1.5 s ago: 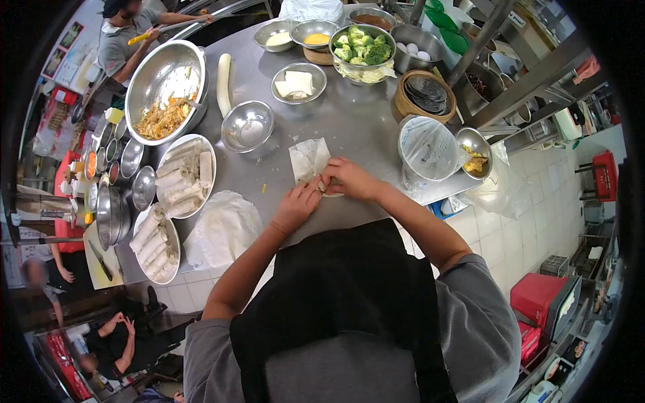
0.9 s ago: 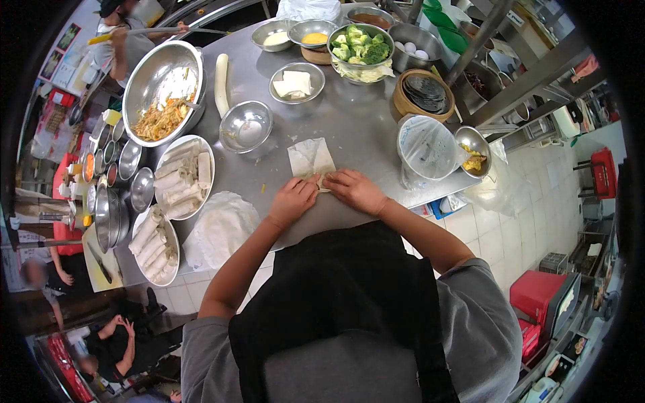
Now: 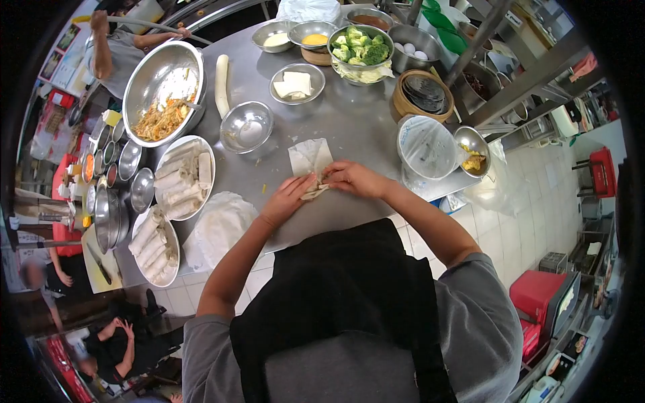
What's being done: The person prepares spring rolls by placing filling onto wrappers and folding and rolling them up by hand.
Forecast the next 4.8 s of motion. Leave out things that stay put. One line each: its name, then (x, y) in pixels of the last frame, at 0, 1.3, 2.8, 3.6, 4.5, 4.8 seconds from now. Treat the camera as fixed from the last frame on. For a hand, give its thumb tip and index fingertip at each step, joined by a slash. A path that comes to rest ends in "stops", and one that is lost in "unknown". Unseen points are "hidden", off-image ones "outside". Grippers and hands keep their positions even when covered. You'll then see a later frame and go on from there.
left hand: (308, 202)/(314, 178) (310, 175)/(315, 169) (299, 173)/(297, 166) (317, 186)/(318, 168) (315, 180)/(312, 164) (314, 180)/(312, 161)
right hand: (333, 187)/(326, 184) (325, 170)/(325, 168) (324, 185)/(311, 169) (327, 176)/(323, 161) stops

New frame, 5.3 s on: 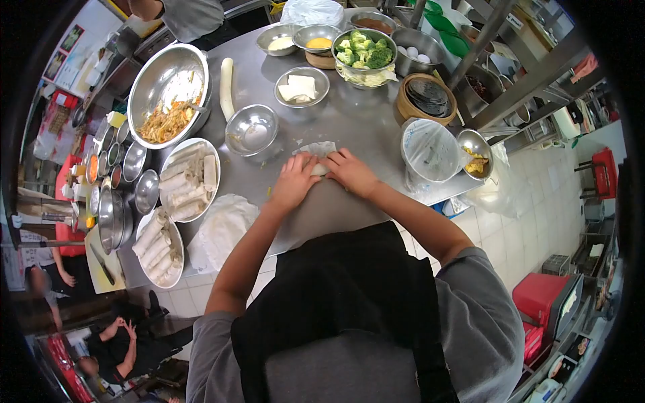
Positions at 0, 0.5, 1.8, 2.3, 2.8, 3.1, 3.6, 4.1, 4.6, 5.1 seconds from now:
right hand: (329, 178)/(323, 163) (329, 178)/(325, 160) (333, 176)/(329, 160) (334, 175)/(328, 160) (265, 131)/(257, 134) (262, 131)/(252, 134) (312, 147)/(294, 155) (264, 130)/(253, 137) (310, 140)/(300, 149) (321, 133)/(304, 136)

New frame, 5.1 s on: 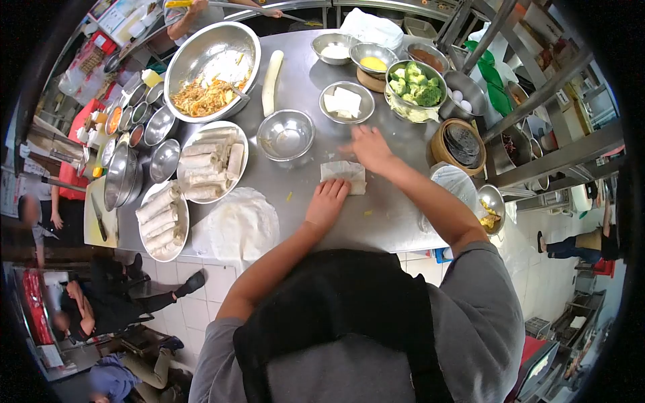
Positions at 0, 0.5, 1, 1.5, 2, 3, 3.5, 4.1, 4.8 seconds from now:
right hand: (356, 154)/(339, 151) (296, 138)/(281, 144) (390, 172)/(365, 167) (322, 141)/(305, 140) (345, 141)/(327, 149) (293, 138)/(283, 142) (351, 170)/(335, 168) (331, 134)/(313, 133) (381, 175)/(361, 175)

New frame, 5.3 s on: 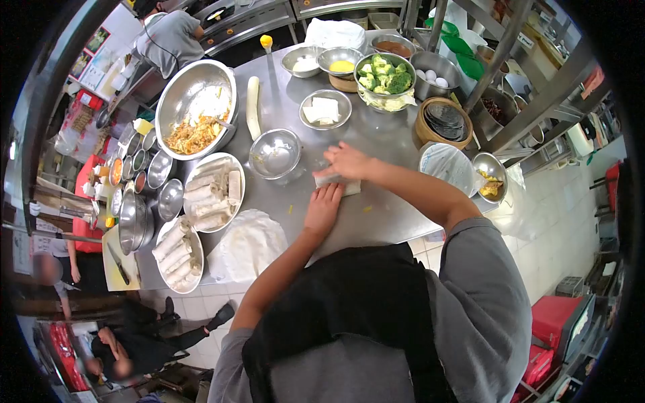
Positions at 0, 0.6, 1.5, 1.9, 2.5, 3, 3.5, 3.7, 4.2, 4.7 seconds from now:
spring roll: (339, 186) (340, 188) (336, 185) (337, 183) (335, 180) (333, 175) (333, 169) (334, 169) (336, 166) (334, 163)
left hand: (336, 200)/(340, 185) (343, 198)/(343, 183) (335, 191)/(335, 176) (336, 190)/(337, 175) (336, 188)/(336, 169) (330, 183)/(330, 166) (327, 175)/(327, 162) (327, 175)/(327, 163) (331, 174)/(335, 159) (326, 172)/(333, 155)
right hand: (333, 174)/(321, 179) (351, 197)/(350, 184) (350, 192)/(344, 182) (349, 189)/(343, 177) (348, 184)/(342, 174) (352, 182)/(344, 169) (346, 171)/(342, 164) (347, 171)/(343, 164) (346, 165)/(342, 153) (348, 174)/(340, 159)

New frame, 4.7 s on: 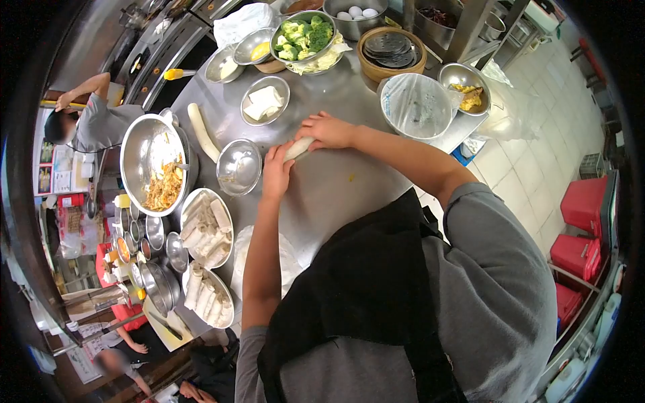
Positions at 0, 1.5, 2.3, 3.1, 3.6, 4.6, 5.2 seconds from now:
spring roll: (297, 148) (300, 153) (217, 243) (205, 254) stops
round spring roll wrapper: (265, 261) (265, 261) (265, 261) (265, 261) (262, 265) (277, 252) (281, 164)
left hand: (292, 162)/(290, 142) (291, 200)/(279, 188) (250, 273)/(242, 267) (244, 282)/(236, 278) (246, 283)/(233, 281) (241, 271)/(231, 269) (282, 201)/(278, 188)
right hand: (314, 152)/(299, 142) (308, 160)/(298, 149) (224, 249)/(216, 238) (208, 259)/(201, 254) (258, 241)/(251, 232) (266, 248)/(262, 247) (326, 159)/(310, 162)

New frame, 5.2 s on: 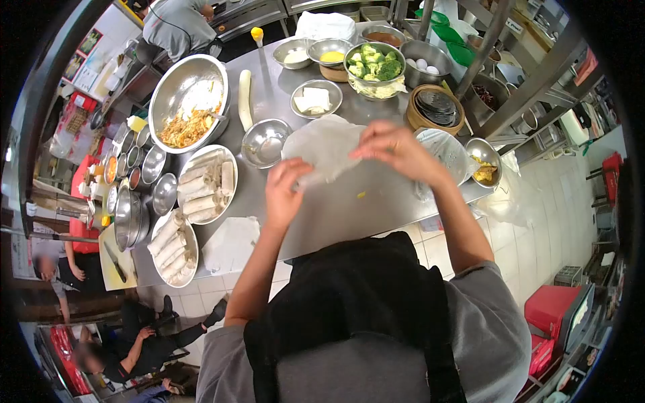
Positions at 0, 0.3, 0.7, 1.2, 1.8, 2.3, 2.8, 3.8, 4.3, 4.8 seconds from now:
round spring roll wrapper: (324, 149) (331, 182) (324, 171) (327, 170) (327, 168) (316, 173) stops
metal serving spoon: (217, 117) (217, 117) (217, 117) (217, 117) (217, 117) (205, 110) (194, 113) (201, 100) (207, 109) (203, 105)
left hand: (304, 183)/(308, 170) (317, 225)/(323, 210) (305, 190)/(302, 184) (304, 196)/(303, 182) (321, 194)/(322, 182) (278, 209)/(280, 201) (265, 218)/(268, 210) (261, 224)/(263, 215) (262, 223)/(263, 214) (266, 225)/(268, 217)
right hand: (365, 160)/(354, 156) (364, 216)/(358, 214) (351, 170)/(352, 161) (351, 175)/(353, 173) (341, 149)/(340, 147) (214, 119)/(213, 115) (204, 108)/(204, 108) (206, 99)/(208, 99) (206, 108)/(204, 110) (201, 103)/(201, 106)

